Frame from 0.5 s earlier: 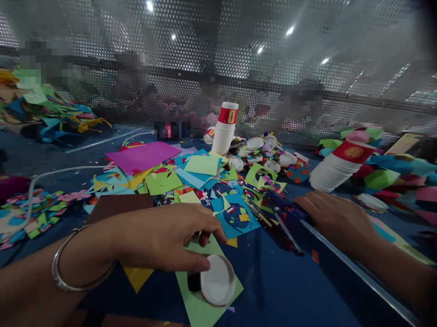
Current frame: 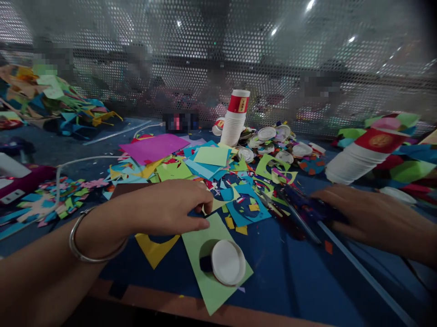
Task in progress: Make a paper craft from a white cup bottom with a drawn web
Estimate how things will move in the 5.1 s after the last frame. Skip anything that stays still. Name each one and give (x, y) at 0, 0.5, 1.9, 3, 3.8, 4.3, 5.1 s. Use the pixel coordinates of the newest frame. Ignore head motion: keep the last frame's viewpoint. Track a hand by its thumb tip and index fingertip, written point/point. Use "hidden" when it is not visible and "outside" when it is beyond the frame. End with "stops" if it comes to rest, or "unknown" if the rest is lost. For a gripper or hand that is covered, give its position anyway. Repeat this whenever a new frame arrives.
white cup bottom: (228, 263) (228, 263) (251, 214) (236, 181) (241, 189) (244, 189) (244, 185)
light green paper sheet: (210, 258) (212, 258) (251, 194) (234, 166) (239, 171) (237, 171) (235, 166)
metal scissors: (298, 219) (298, 219) (298, 219) (298, 219) (280, 196) (291, 194) (270, 204)
left hand: (208, 224)/(207, 218) (205, 233)/(198, 226) (248, 228)/(250, 199) (237, 190)/(234, 180) (244, 198)/(239, 188) (249, 204)/(244, 191) (251, 199)/(246, 189)
right hand: (331, 213)/(312, 200) (331, 217)/(318, 201) (270, 188)/(272, 199) (291, 174)/(290, 179) (280, 206)/(287, 211) (282, 184)/(286, 195) (258, 210)/(259, 204)

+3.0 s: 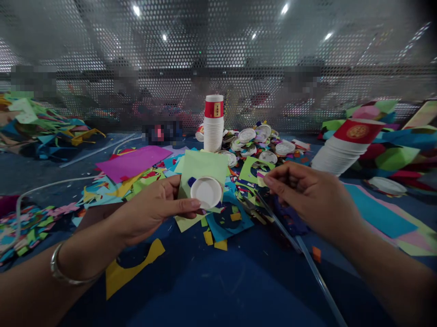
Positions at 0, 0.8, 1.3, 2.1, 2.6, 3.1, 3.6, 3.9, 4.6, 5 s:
white cup bottom: (206, 193) (211, 201) (212, 202) (210, 197) (213, 200) (213, 200) (220, 208) stops
light green paper sheet: (202, 177) (206, 182) (202, 182) (198, 178) (200, 180) (200, 180) (205, 187) stops
metal scissors: (271, 214) (258, 202) (262, 201) (245, 214) (253, 195) (247, 193) (244, 209) (244, 209) (245, 199) (245, 197)
left hand: (206, 203)/(206, 191) (211, 212)/(210, 200) (215, 219)/(214, 203) (215, 214)/(215, 200) (218, 217)/(215, 201) (220, 215)/(219, 201) (226, 227)/(225, 204) (228, 229)/(227, 205) (228, 229)/(227, 208) (222, 227)/(218, 218)
right hand: (264, 178)/(266, 182) (262, 212)/(269, 217) (257, 191)/(261, 202) (236, 221)/(239, 213) (244, 201)/(249, 203) (248, 196)/(249, 205) (245, 199)/(249, 212) (245, 198)/(249, 212) stops

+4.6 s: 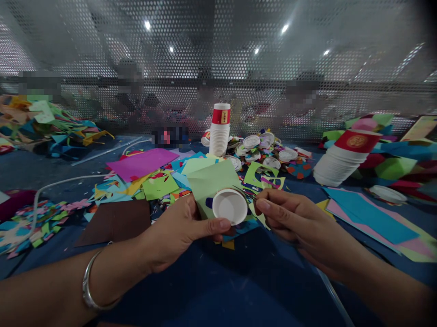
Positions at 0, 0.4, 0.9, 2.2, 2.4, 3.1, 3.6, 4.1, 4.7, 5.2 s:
light green paper sheet: (217, 186) (217, 185) (218, 182) (226, 183) (226, 181) (226, 180) (226, 180) (228, 183) stops
left hand: (240, 225)/(237, 207) (233, 224)/(228, 217) (230, 218)/(225, 205) (229, 220)/(223, 202) (226, 211)/(217, 204) (223, 209)/(215, 199) (225, 211)/(219, 200) (226, 219)/(220, 206) stops

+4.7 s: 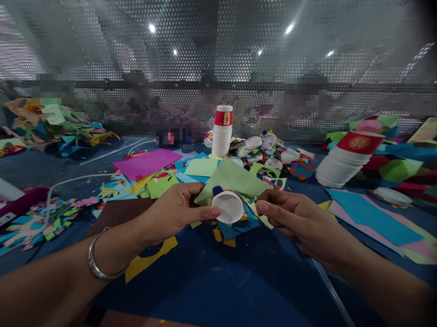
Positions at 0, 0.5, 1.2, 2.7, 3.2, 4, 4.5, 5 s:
white cup bottom: (227, 207) (228, 208) (228, 206) hidden (224, 204) (222, 200) (218, 194) (224, 203)

